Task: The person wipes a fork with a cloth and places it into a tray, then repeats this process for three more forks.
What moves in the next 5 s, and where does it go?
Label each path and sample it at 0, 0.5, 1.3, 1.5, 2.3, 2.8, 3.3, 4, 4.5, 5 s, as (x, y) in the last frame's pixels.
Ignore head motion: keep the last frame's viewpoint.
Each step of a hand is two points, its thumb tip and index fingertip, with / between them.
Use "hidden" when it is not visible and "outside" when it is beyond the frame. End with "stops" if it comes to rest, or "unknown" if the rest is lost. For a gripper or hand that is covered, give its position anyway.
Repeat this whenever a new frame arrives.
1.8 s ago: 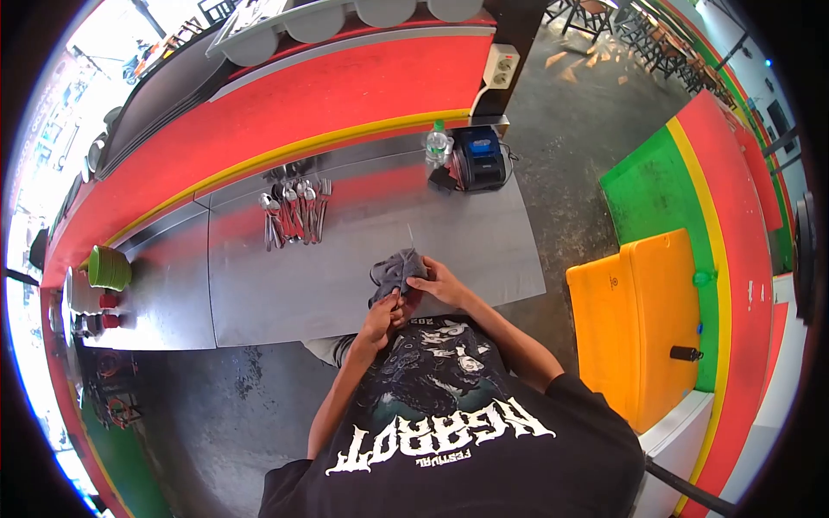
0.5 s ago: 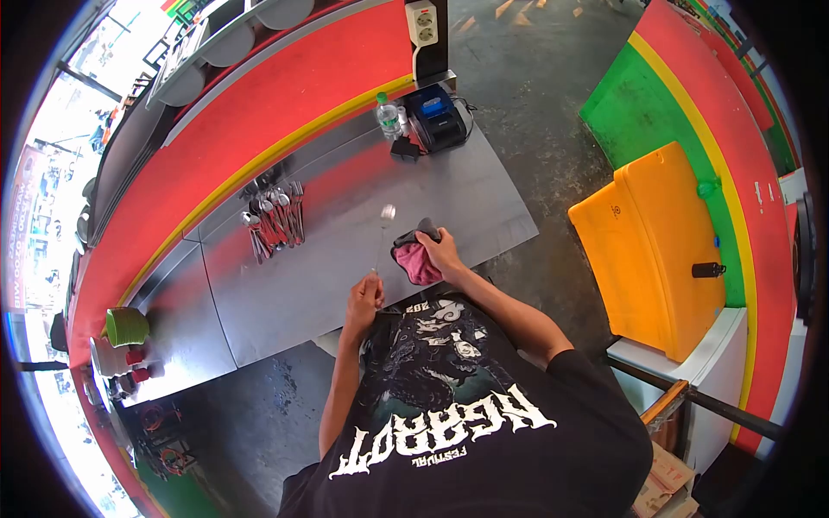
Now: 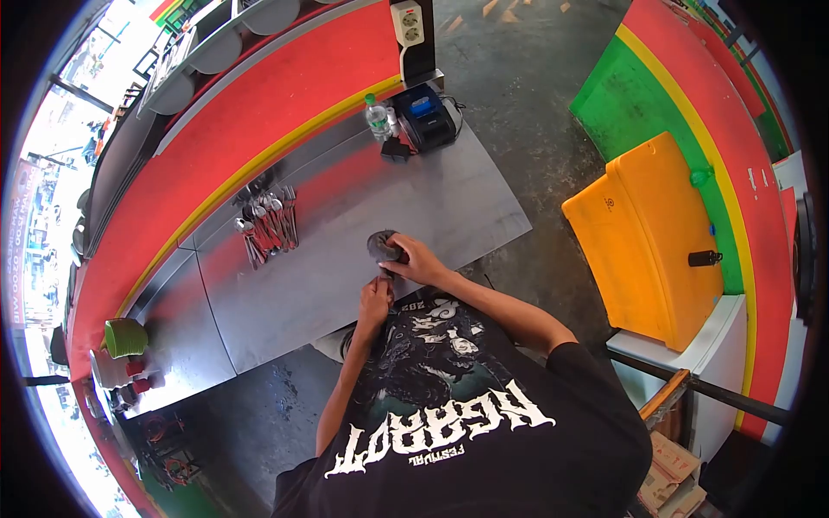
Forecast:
pink and dark gray cloth: (385, 247) (417, 245) (392, 236) stops
metal fork: (386, 272) (403, 259) (376, 217) (380, 224) (339, 203) (331, 171) (292, 95) (279, 71) (230, 8) hidden
left hand: (383, 273)/(389, 290) (391, 278)/(396, 298) (372, 242)/(384, 255) (378, 239)/(391, 254) (362, 241)/(363, 226) (351, 208)/(357, 215) (310, 133)/(315, 139) (292, 100)/(300, 106) (240, 0)/(245, 15) (335, 182)/(330, 180)
right hand: (384, 264)/(391, 246) (416, 228)/(430, 219) (392, 224)/(392, 220) (376, 226)/(375, 226) (345, 223)/(346, 219) (342, 193)/(337, 196) (300, 114)/(300, 116) (285, 82)/(286, 84) (231, 7)/(241, 5) (365, 209)/(353, 201)

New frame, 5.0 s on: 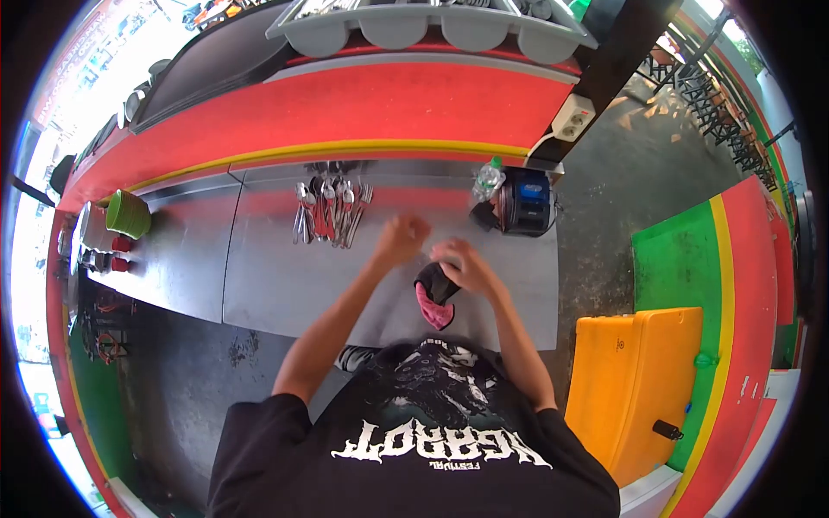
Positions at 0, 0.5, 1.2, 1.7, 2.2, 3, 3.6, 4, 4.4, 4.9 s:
pink and dark gray cloth: (435, 295) (438, 288) (410, 226) (416, 268) (420, 266) (423, 242) (420, 274) (415, 273) (417, 261) (403, 280)
left hand: (428, 228)/(423, 222) (417, 273)/(415, 266) (386, 245)/(385, 237) (388, 326)/(383, 313) (366, 266)/(358, 263) (342, 237)/(335, 227) (355, 311)/(350, 301) (383, 262)/(378, 254) (389, 239)/(385, 237) (383, 335)/(382, 328)
right hand: (441, 269)/(435, 256) (465, 260)/(465, 252) (461, 237)/(460, 229) (454, 310)/(456, 300) (480, 266)/(483, 264) (502, 230)/(504, 226) (497, 303)/(497, 296) (432, 249)/(438, 242) (428, 223)/(434, 220) (447, 325)/(449, 318)

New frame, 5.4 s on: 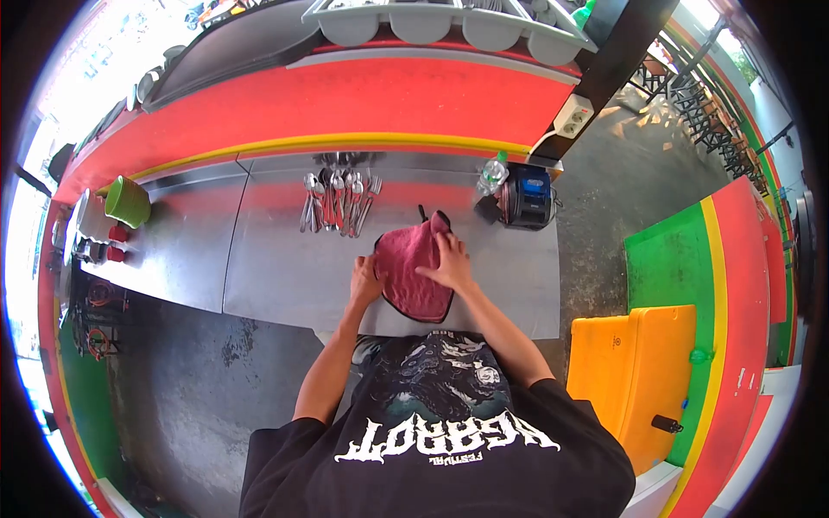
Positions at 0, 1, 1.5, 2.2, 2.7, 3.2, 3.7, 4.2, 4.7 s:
pink and dark gray cloth: (412, 269) (443, 259) (441, 260) (396, 274) (427, 234) (404, 274) (425, 238) (442, 240) (440, 238)
metal fork: hidden hidden (376, 233) (395, 259) (410, 279) stops
left hand: (385, 272)/(375, 254) (360, 237)/(355, 234) (373, 256)/(371, 260) (406, 297)/(401, 299) (403, 297)/(402, 302) (400, 296)/(396, 299) stops
right hand: (422, 268)/(441, 232) (461, 246)/(459, 238) (462, 244)/(458, 239) (403, 289)/(405, 279) (435, 225)/(440, 220) (410, 297)/(410, 282) (434, 247)/(437, 242) (451, 254)/(458, 246) (453, 252)/(458, 248)

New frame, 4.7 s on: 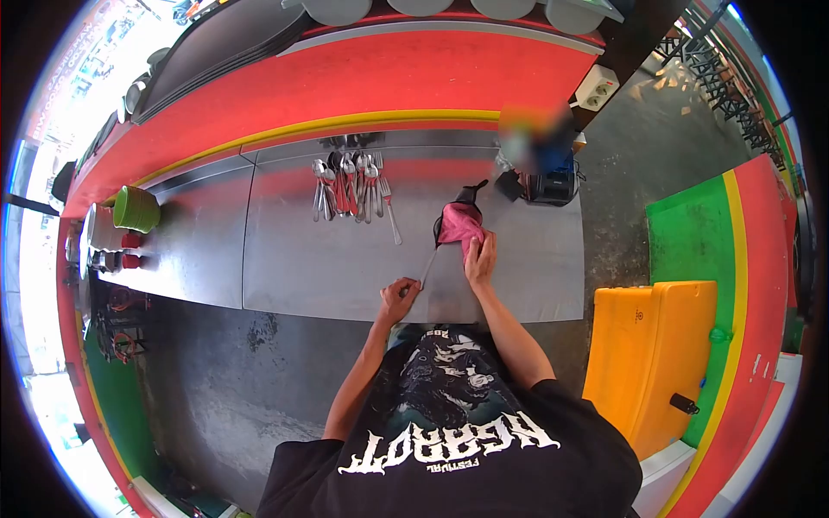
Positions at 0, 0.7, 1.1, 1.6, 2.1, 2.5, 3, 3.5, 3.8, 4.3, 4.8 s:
pink and dark gray cloth: (460, 223) (455, 222) (434, 240) (408, 269) (413, 269) (414, 275) (415, 275) (412, 275) (405, 282) (360, 290) (385, 265)
metal fork: (427, 265) (427, 265) (416, 279) (396, 299) (374, 307) (381, 302) (378, 297) (375, 297) (370, 300) (354, 309) (368, 294)
left hand: (418, 284)/(417, 286) (418, 283)/(416, 283) (410, 292)/(410, 294) (382, 308)/(382, 312) (357, 316)/(362, 319) (366, 315)/(366, 316) (367, 314)/(362, 311) (365, 311)/(364, 304) (358, 310)/(357, 306) (354, 309)/(357, 315) (353, 309)/(358, 315)
right hand: (475, 235)/(480, 230) (466, 236)/(472, 231) (425, 265)/(430, 257) (413, 286)/(418, 275) (421, 282)/(432, 273) (417, 295)/(428, 287) (415, 297)/(426, 289) (415, 297)/(426, 289) (404, 300)/(412, 293) (361, 307)/(364, 294) (393, 271)/(401, 262)

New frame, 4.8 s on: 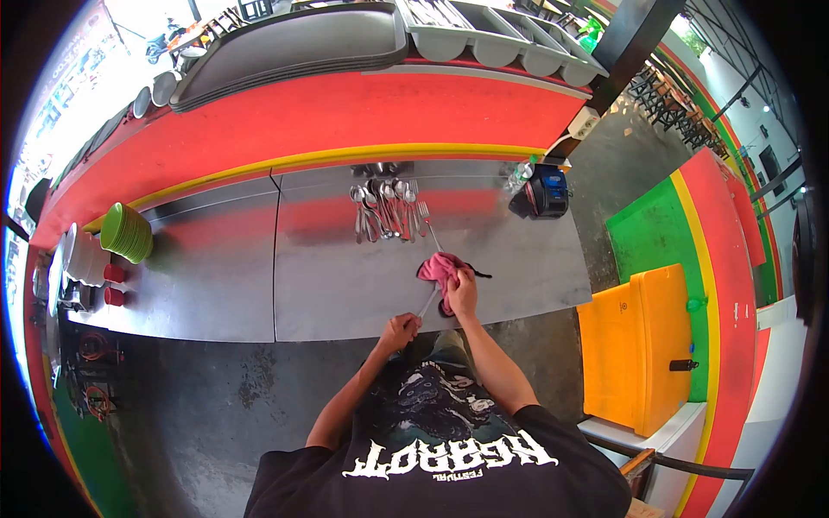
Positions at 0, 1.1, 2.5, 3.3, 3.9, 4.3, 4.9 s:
pink and dark gray cloth: (442, 273) (435, 273) (458, 270) stops
metal fork: (429, 302) (431, 307) (549, 75) (530, 39) hidden hidden hidden
metal fork: (430, 228) (430, 228) hidden hidden hidden (431, 223) (421, 251)
left hand: (416, 318)/(419, 325) (415, 323)/(419, 327) (549, 117)/(545, 122) (534, 38)/(526, 40) (444, 218)/(440, 223) (444, 235)/(432, 241) (424, 254)/(418, 259)
right hand: (450, 277)/(455, 269) (453, 278)/(455, 269) (547, 96)/(543, 92) (538, 36)/(538, 38) (546, 106)/(540, 107) (450, 294)/(441, 268) (460, 269)/(459, 265)

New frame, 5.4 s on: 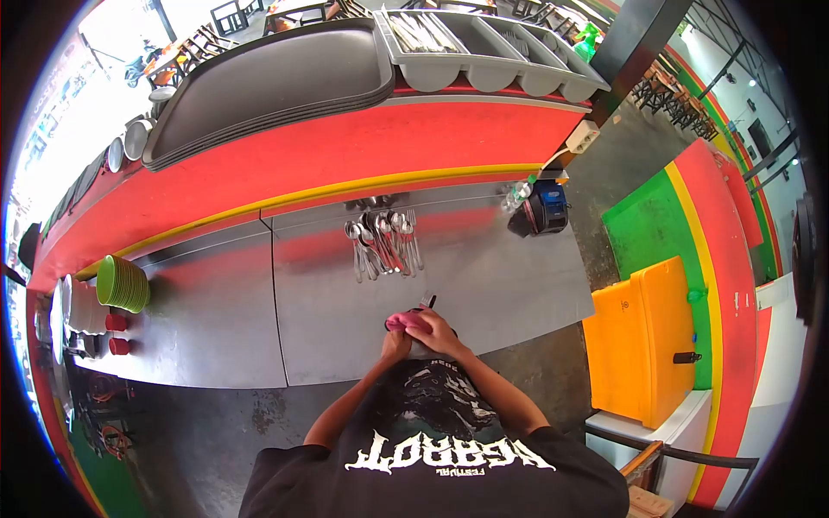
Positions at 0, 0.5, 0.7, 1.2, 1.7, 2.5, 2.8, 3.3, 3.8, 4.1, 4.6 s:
pink and dark gray cloth: (408, 322) (413, 318) (429, 302) (427, 317) (416, 333) (405, 356) (413, 339) (442, 336) (422, 346) (426, 344) (421, 336)
metal fork: (418, 308) (411, 334) (416, 327) (397, 320) (407, 336) (406, 322) (412, 331) (423, 333) (430, 338) (435, 328) (417, 324)
left hand: (409, 326)/(409, 323) (410, 338)/(413, 339) (406, 340)/(409, 340) (395, 335)/(399, 332) (403, 346)/(405, 344) (393, 338)/(395, 335) (400, 345)/(399, 347) (402, 343)/(407, 352) (414, 345)/(418, 359) (414, 348)/(419, 356) (403, 342)/(411, 351)
right hand: (411, 327)/(416, 315) (415, 322)/(423, 311) (430, 302)/(439, 292) (428, 319)/(434, 314) (416, 323)/(427, 314) (402, 352)/(406, 345) (409, 330)/(418, 322) (450, 318)/(448, 319) (425, 339)/(428, 341) (428, 330)/(433, 331) (421, 340)/(423, 333)

